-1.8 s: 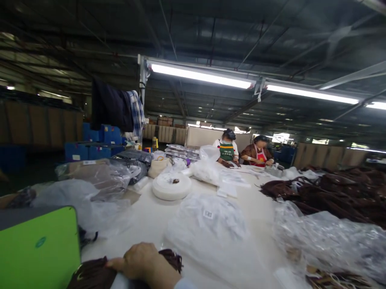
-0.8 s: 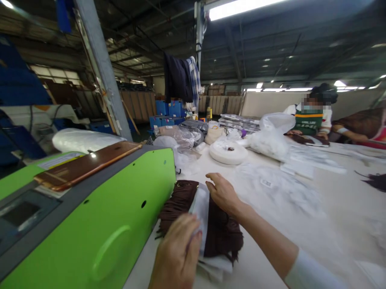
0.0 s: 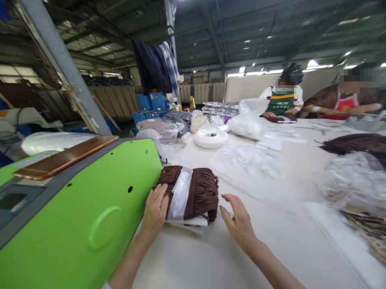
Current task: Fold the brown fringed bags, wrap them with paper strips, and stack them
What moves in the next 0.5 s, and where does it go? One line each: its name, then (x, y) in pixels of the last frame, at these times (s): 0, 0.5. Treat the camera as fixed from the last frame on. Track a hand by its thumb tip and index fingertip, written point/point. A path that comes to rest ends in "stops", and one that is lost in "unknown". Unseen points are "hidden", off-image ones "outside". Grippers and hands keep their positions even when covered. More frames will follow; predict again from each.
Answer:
left hand: (165, 197)/(167, 186) (150, 204)/(154, 190)
right hand: (223, 204)/(220, 194) (214, 208)/(210, 198)

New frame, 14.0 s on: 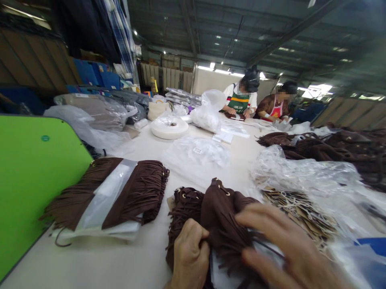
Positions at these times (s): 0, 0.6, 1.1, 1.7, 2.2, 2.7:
brown fringed bag with gold eyelets: (232, 229) (257, 223) (249, 230) (247, 239) (243, 238) (247, 239)
left hand: (197, 239)/(206, 246) (228, 210)/(230, 202) (222, 227)/(229, 222) (225, 235)/(231, 236) (216, 236)/(224, 235) (218, 254)/(227, 251)
right hand: (242, 238)/(233, 217) (279, 246)/(275, 232) (269, 271)/(264, 254) (271, 271)/(265, 261) (267, 288)/outside outside

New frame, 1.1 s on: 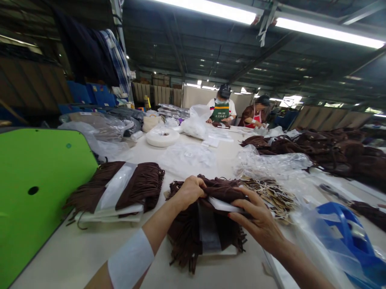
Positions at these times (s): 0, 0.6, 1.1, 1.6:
brown fringed bag with gold eyelets: (222, 195) (221, 201) (220, 204) (223, 205)
left hand: (205, 197)/(210, 194) (207, 202)/(211, 200) (202, 205)/(208, 205) (204, 217)/(210, 214)
right hand: (232, 213)/(231, 208) (235, 216)/(232, 212) (236, 232)/(232, 236) (239, 235)/(235, 239)

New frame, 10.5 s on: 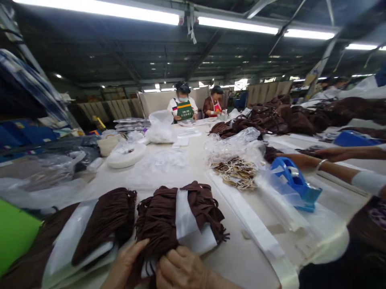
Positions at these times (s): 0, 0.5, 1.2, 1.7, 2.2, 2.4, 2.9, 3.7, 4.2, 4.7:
brown fringed bag with gold eyelets: (182, 218) (186, 215) (200, 205) (197, 208) (202, 205) (207, 207) (199, 210) (194, 210) (195, 211) (195, 213)
right hand: (156, 275)/(163, 284) (218, 224)/(218, 213) (227, 186)/(223, 186) (220, 248)/(212, 217) (226, 221)/(220, 220) (232, 204)/(227, 205) (209, 235)/(212, 229) (217, 239)/(219, 228) (223, 238)/(224, 235) (213, 260)/(215, 268)

